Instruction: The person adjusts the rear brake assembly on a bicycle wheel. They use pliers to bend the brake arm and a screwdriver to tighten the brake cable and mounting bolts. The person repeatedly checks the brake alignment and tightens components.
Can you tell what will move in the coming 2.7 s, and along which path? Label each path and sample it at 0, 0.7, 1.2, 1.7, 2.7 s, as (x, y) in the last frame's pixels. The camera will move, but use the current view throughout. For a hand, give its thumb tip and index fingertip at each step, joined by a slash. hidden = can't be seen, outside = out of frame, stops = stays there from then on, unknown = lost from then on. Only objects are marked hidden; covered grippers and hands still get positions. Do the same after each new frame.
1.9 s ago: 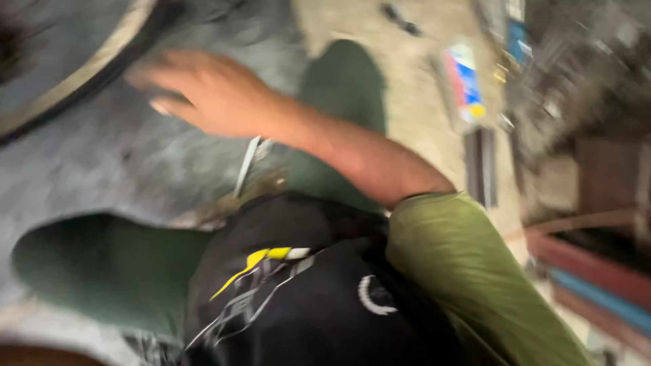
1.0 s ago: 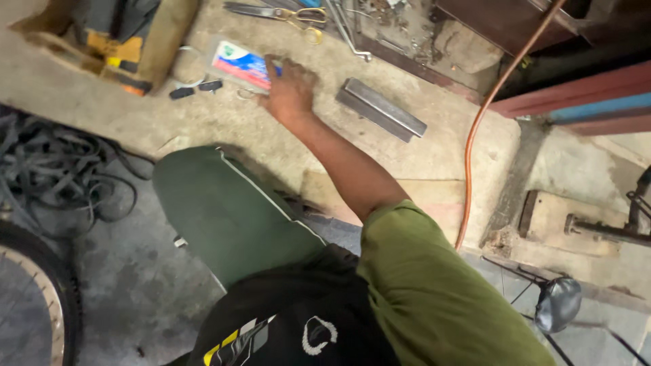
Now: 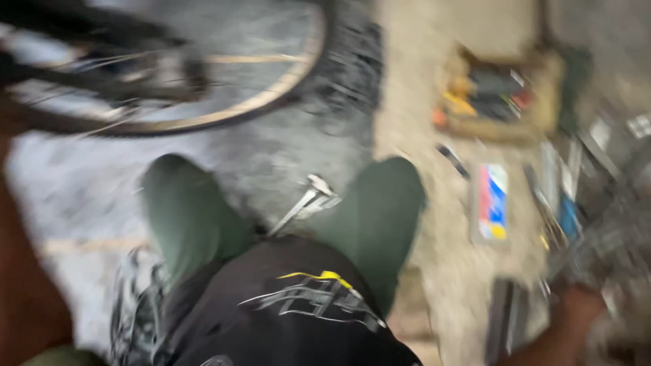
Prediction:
small metal wrench: hidden (195, 46) (70, 16) (75, 9) outside
right hand: (567, 272)/(578, 273) (206, 56)/(198, 40) (75, 21)/(78, 24) (76, 17)/(81, 13) outside

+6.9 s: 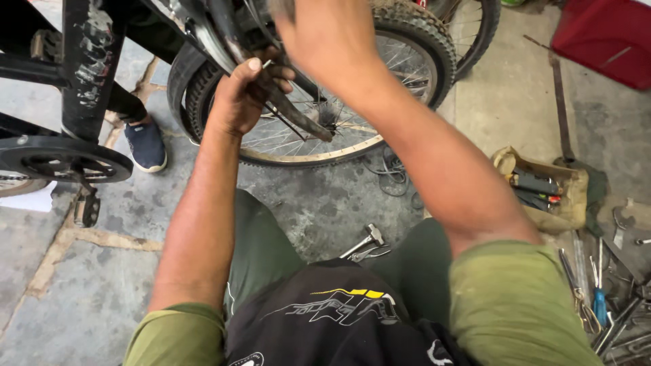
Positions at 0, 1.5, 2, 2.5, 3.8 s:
small metal wrench: (282, 9) hidden hidden (305, 0) outside

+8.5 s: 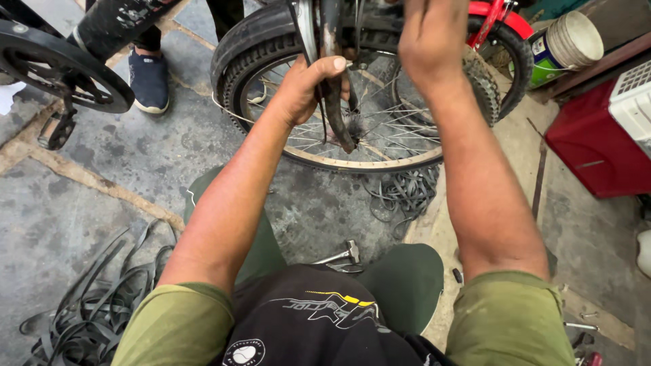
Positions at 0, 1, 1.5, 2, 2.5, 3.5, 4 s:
small metal wrench: hidden (413, 11) (400, 33) (390, 51) (381, 66) (354, 78) (370, 89)
left hand: (338, 63)/(352, 57) (338, 64)/(352, 57) (340, 63)/(354, 54) (336, 58)/(349, 49) (331, 59)/(345, 49) (328, 56)/(337, 50) (331, 60)/(338, 51)
right hand: outside (405, 4)/outside unknown

